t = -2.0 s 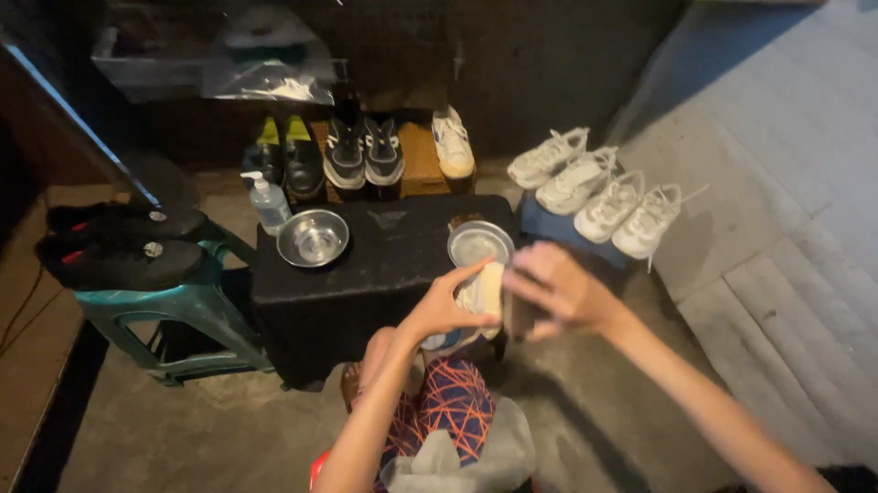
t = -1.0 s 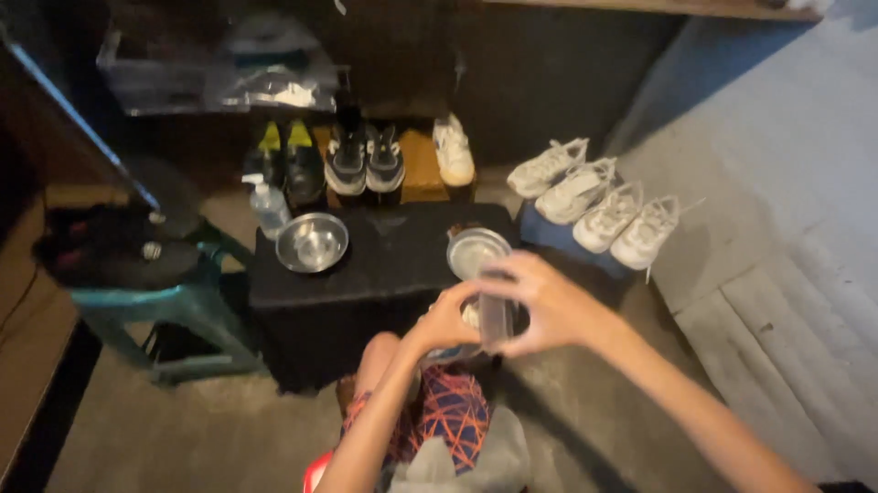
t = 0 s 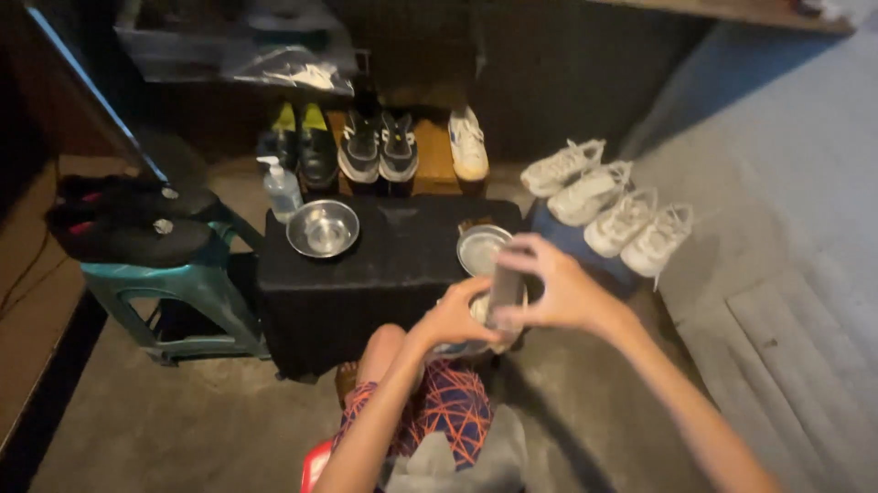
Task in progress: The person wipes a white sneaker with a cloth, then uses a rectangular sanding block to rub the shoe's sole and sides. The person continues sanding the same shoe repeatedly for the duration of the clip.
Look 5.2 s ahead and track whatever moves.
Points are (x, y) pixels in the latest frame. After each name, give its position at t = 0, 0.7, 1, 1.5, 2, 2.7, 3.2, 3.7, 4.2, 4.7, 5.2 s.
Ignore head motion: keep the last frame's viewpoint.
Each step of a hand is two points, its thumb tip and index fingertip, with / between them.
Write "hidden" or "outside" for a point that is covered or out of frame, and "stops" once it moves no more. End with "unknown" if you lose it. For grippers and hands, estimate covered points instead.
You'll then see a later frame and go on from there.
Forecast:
white sneaker with cream sole: (480, 312) (495, 316) (494, 318) (495, 312) (497, 316) (489, 307) (489, 306) (491, 310) (481, 305) stops
dark rectangular sanding block: (506, 292) (520, 260) (520, 264) (515, 260) (516, 265) (516, 258) (512, 254) (519, 258) (515, 277) (514, 287) (513, 306)
left hand: (507, 343)/(503, 292) (504, 342)/(499, 291) (504, 344)/(501, 287) (511, 343)/(505, 291) (510, 347)/(503, 294) (505, 339)/(493, 270) (508, 327)/(492, 270) (518, 334)/(496, 273) (508, 336)/(492, 267) (508, 335)/(497, 265) (504, 335)/(500, 267)
right hand: (504, 317)/(497, 253) (505, 301)/(509, 242) (505, 290)/(507, 240) (500, 285)/(502, 247) (500, 287)/(494, 253) (506, 263)/(509, 236) (498, 274)/(506, 230) (498, 268)/(523, 228) (500, 305)/(510, 241) (510, 319)/(509, 252) (512, 335)/(507, 270)

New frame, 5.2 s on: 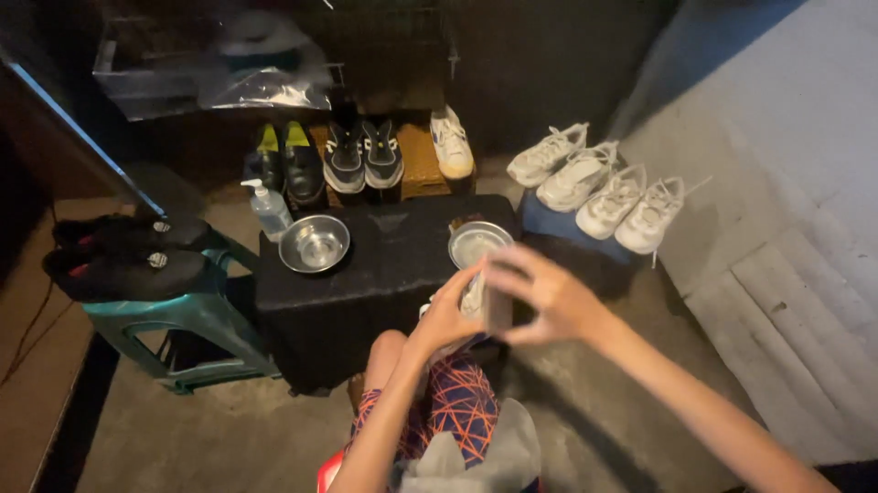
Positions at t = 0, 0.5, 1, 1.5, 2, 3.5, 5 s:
dark rectangular sanding block: (498, 301) (495, 292) (497, 286) (512, 261) (498, 283) (507, 323) (502, 266)
right hand: (501, 331)/(487, 266) (494, 321)/(486, 257) (491, 315)/(488, 254) (494, 306)/(495, 242) (490, 320)/(486, 257) (518, 348)/(491, 288) (493, 302)/(489, 242)

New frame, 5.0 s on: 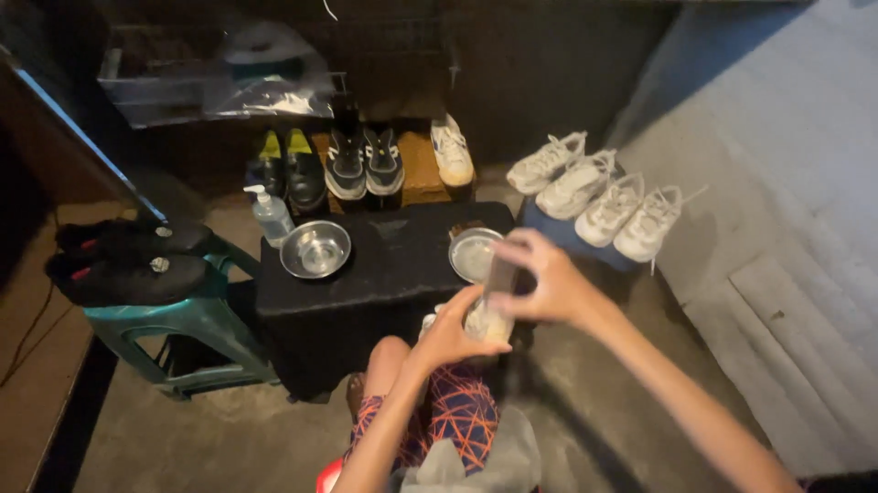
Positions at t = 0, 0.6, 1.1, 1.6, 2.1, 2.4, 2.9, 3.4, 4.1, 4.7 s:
dark rectangular sanding block: (503, 277) (489, 301) (507, 269) (504, 265) (495, 271) (500, 267) (504, 271) (495, 270) (496, 261) (501, 260)
left hand: (500, 356)/(489, 290) (500, 355)/(492, 294) (501, 356)/(487, 289) (504, 358)/(487, 290) (505, 363)/(487, 296) (506, 361)/(486, 294) (505, 361)/(486, 292) (506, 363)/(487, 297) (500, 360)/(480, 294) (494, 348)/(474, 280)
right hand: (494, 312)/(491, 253) (487, 326)/(481, 255) (493, 299)/(495, 249) (492, 292)/(489, 248) (483, 295)/(478, 261) (489, 286)/(485, 256) (490, 281)/(483, 255) (482, 286)/(478, 260) (481, 279)/(477, 254) (485, 279)/(493, 239)

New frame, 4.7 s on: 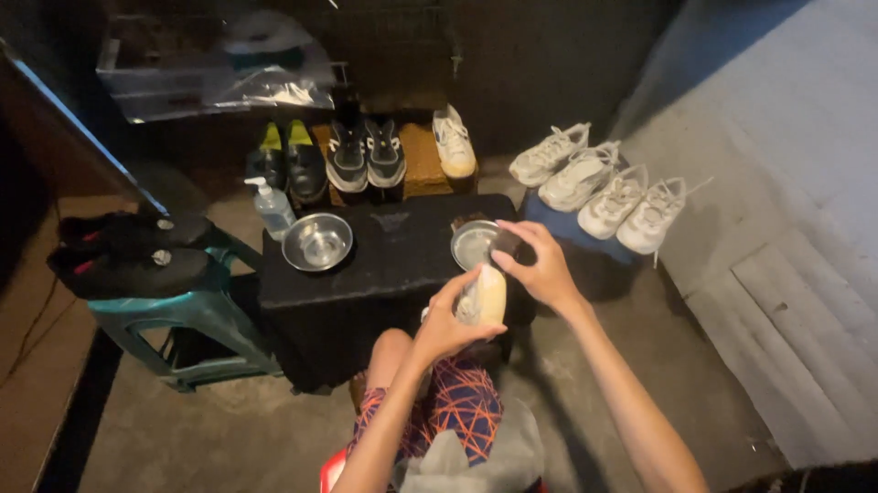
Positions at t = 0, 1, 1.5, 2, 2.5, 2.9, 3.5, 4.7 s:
white sneaker with cream sole: (480, 300) (471, 292) (473, 299) (472, 303) (477, 303) (483, 297) (471, 283) (477, 297)
dark rectangular sanding block: (506, 246) (503, 281) (497, 291) (495, 277) (498, 280) (500, 246) (510, 277) (508, 265)
left hand: (500, 335)/(479, 267) (491, 325)/(475, 260) (502, 327)/(488, 263) (505, 328)/(490, 274) (514, 336)/(496, 271) (507, 331)/(485, 267) (492, 314)/(467, 249) (510, 321)/(484, 257)
right hand: (490, 266)/(498, 226) (487, 308)/(501, 246) (496, 320)/(486, 255) (495, 302)/(480, 243) (504, 313)/(483, 255) (496, 297)/(486, 233) (489, 312)/(506, 249) (488, 289)/(516, 234)

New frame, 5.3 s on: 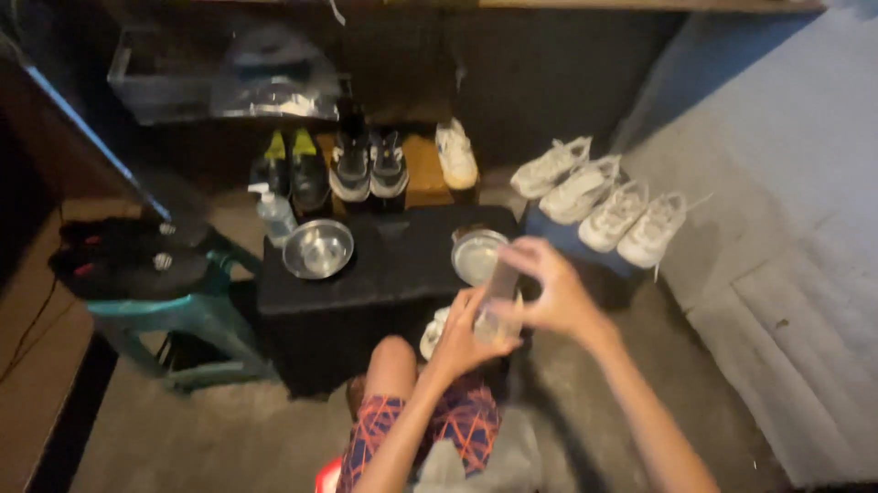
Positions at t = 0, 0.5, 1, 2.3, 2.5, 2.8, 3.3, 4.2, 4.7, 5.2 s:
white sneaker with cream sole: (484, 325) (485, 332) (490, 340) (479, 362) (483, 355) (477, 351) (473, 319) (482, 343) (483, 354) (480, 353)
dark rectangular sanding block: (502, 285) (509, 288) (499, 296) (509, 338) (506, 315) (502, 314) (500, 272) (495, 296) (498, 304) (494, 305)
left hand: (514, 348)/(492, 281) (511, 366)/(487, 296) (512, 371)/(492, 307) (513, 394)/(490, 329) (511, 395)/(484, 315) (508, 395)/(482, 314) (496, 362)/(479, 294) (502, 385)/(483, 318) (509, 400)/(487, 323) (505, 398)/(483, 317)
right hand: (492, 309)/(501, 247) (503, 326)/(497, 262) (498, 334)/(482, 274) (512, 359)/(489, 302) (505, 346)/(494, 286) (500, 346)/(484, 286) (492, 296)/(488, 259) (492, 327)/(479, 283) (495, 336)/(482, 294) (491, 333)/(477, 292)

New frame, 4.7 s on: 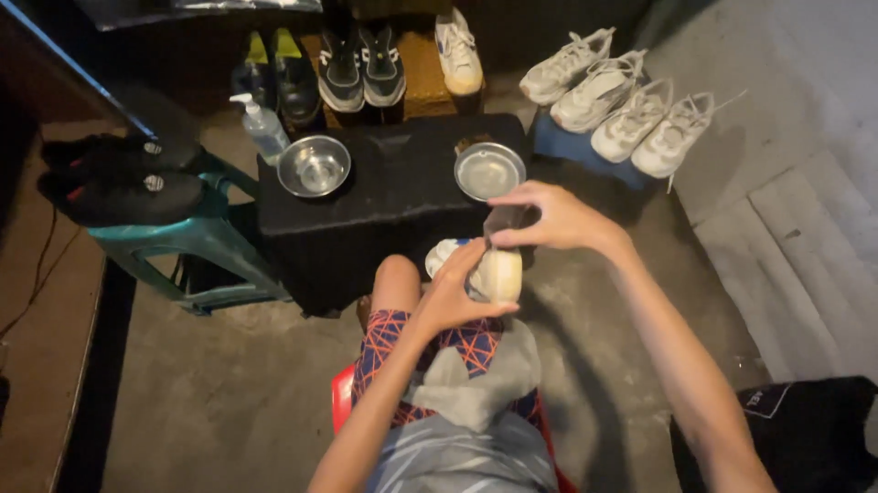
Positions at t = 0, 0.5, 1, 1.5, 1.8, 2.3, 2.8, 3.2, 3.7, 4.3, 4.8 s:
white sneaker with cream sole: (488, 274) (485, 272) (483, 279) (485, 282) (485, 284) (484, 278) (485, 270) (486, 278) (488, 279) (477, 269) (472, 248)
dark rectangular sanding block: (505, 222) (501, 223) (501, 245) (503, 244) (500, 254) (500, 233) (505, 219) (500, 237) (502, 232) (498, 240) (497, 210)
left hand: (514, 316)/(493, 242) (510, 315)/(489, 236) (512, 314)/(493, 244) (509, 318)/(492, 246) (509, 320)/(494, 251) (510, 322)/(488, 247) (504, 319)/(483, 238) (507, 320)/(486, 235) (513, 324)/(482, 226) (508, 305)/(489, 228) (503, 272)/(485, 210)
right hand: (501, 255)/(488, 212) (497, 251)/(483, 210) (502, 265)/(482, 218) (499, 260)/(484, 214) (500, 268)/(478, 222) (491, 249)/(483, 214) (494, 239)/(488, 210) (493, 254)/(476, 219) (492, 249)/(482, 217) (491, 260)/(483, 206) (486, 234)/(494, 176)

